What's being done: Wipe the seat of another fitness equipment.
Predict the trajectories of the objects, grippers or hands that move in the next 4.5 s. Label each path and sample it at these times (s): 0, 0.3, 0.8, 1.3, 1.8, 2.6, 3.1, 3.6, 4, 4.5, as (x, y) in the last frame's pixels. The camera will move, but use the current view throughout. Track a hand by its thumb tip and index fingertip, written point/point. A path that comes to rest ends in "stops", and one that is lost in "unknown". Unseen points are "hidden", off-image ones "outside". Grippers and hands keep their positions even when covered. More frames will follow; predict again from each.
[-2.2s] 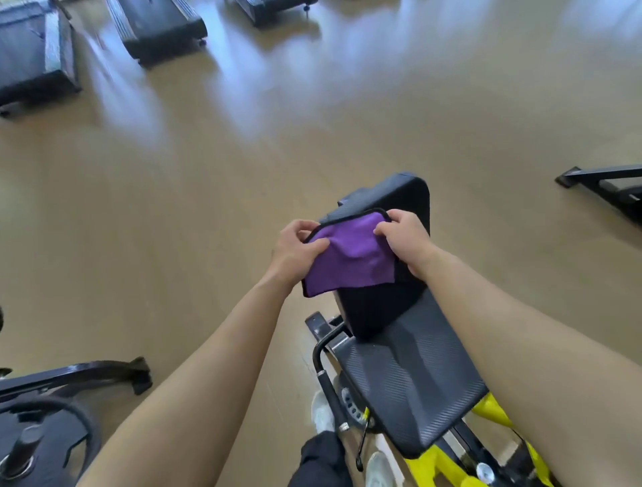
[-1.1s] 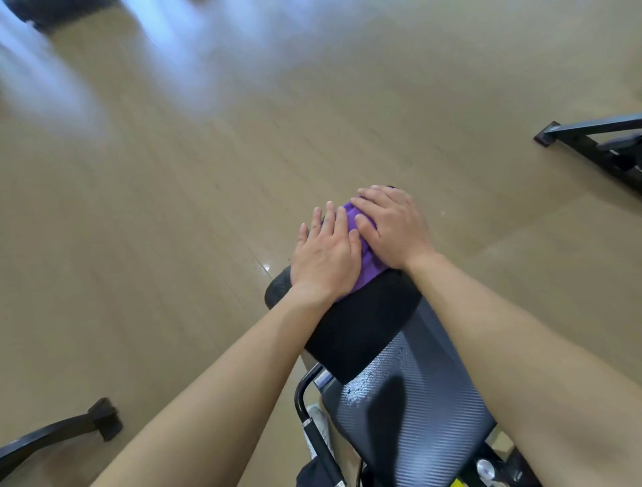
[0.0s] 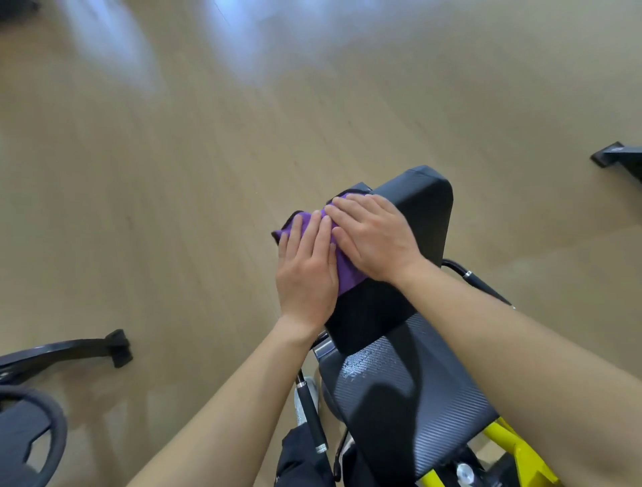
purple and black towel: (333, 241) (395, 224) (457, 313) (421, 346) (443, 309) (365, 256) (342, 314) (410, 264) (357, 319) (392, 320)
left hand: (327, 240)/(322, 220) (390, 182)/(390, 185) (461, 284)/(475, 286) (405, 336)/(417, 330) (358, 339)/(378, 331) (308, 311)/(307, 291) (306, 334)/(311, 326) (367, 371)/(377, 373) (327, 359)/(338, 360) (375, 362)/(385, 376)
right hand: (337, 222)/(336, 207) (398, 180)/(386, 177) (445, 272)/(432, 276) (426, 341)/(413, 332) (446, 299)/(435, 297) (354, 271)/(360, 240) (320, 327)/(344, 302) (407, 270)/(431, 246) (351, 323)/(374, 299) (397, 313)/(411, 305)

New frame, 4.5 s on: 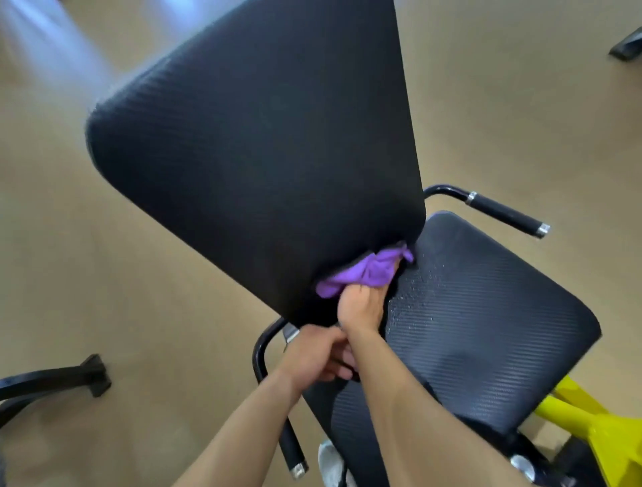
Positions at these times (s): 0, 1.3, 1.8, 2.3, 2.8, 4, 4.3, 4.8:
purple and black towel: (366, 270) (433, 207) (430, 212) (416, 243) (331, 330) (264, 305) (203, 260) (109, 198)
left hand: (342, 332)/(358, 350) (381, 296)/(403, 303) (358, 316)/(376, 320) (351, 331)/(369, 333) (272, 359)/(279, 351) (254, 304)/(270, 290) (190, 252)/(194, 253) (116, 198)/(147, 201)
right hand: (367, 256)/(391, 246) (424, 227)/(424, 219) (422, 202)/(416, 192) (422, 215)/(408, 225) (345, 305)/(331, 300) (302, 325)/(290, 328) (241, 283)/(227, 289) (156, 136)/(108, 140)

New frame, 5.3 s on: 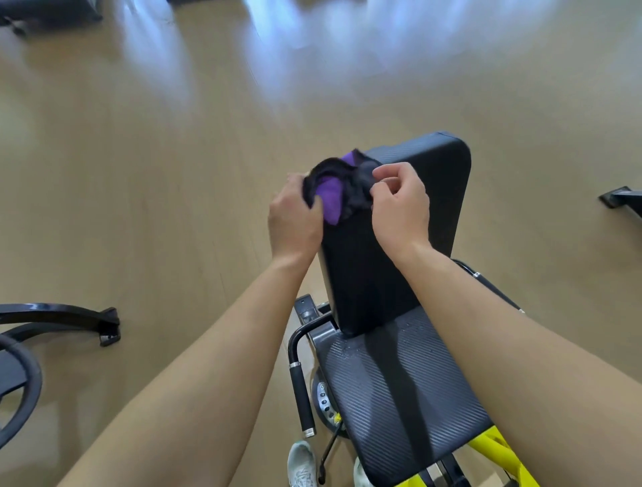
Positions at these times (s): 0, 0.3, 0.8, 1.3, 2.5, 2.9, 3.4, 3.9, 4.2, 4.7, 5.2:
purple and black towel: (339, 188) (324, 208) (326, 216) (367, 162) hidden (449, 302) (419, 329) (364, 352) (453, 320) (313, 398) (330, 401)
left hand: (309, 201)/(313, 188) (296, 190)/(289, 176) (304, 196)/(303, 196) (358, 160)/(351, 152) (466, 212)/(461, 203) (413, 339)/(419, 340) (356, 353)/(363, 350) (340, 359)/(346, 356) (356, 357)/(363, 355) (297, 381)/(306, 372) (314, 381)/(322, 378)
right hand: (379, 187)/(372, 177) (369, 188)/(364, 174) (365, 187)/(364, 166) (382, 167)/(389, 132) (456, 210)/(450, 211) (454, 301)/(449, 290) (388, 336)/(400, 319) (368, 380)/(353, 365) (456, 334)/(450, 317) (324, 405)/(308, 404) (333, 386)/(334, 366)

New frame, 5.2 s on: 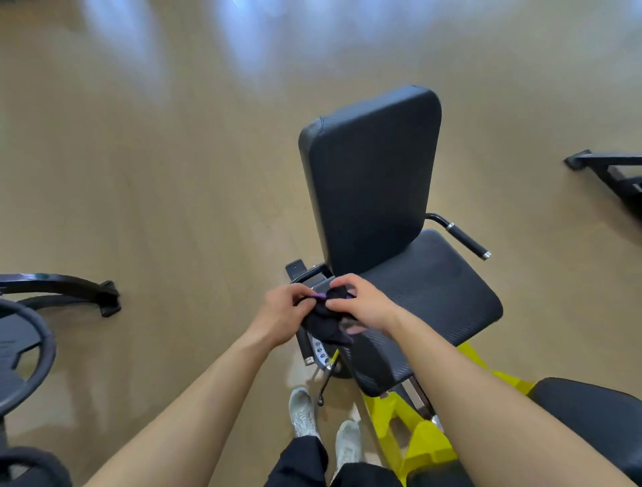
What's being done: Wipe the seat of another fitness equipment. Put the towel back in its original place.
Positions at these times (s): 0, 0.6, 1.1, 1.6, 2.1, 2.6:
purple and black towel: (327, 315) (257, 372) outside outside outside hidden
left hand: (313, 300)/(319, 298) (205, 348)/(223, 355) outside outside outside unknown
right hand: (329, 303)/(329, 289) (329, 337)/(319, 295) outside outside outside unknown

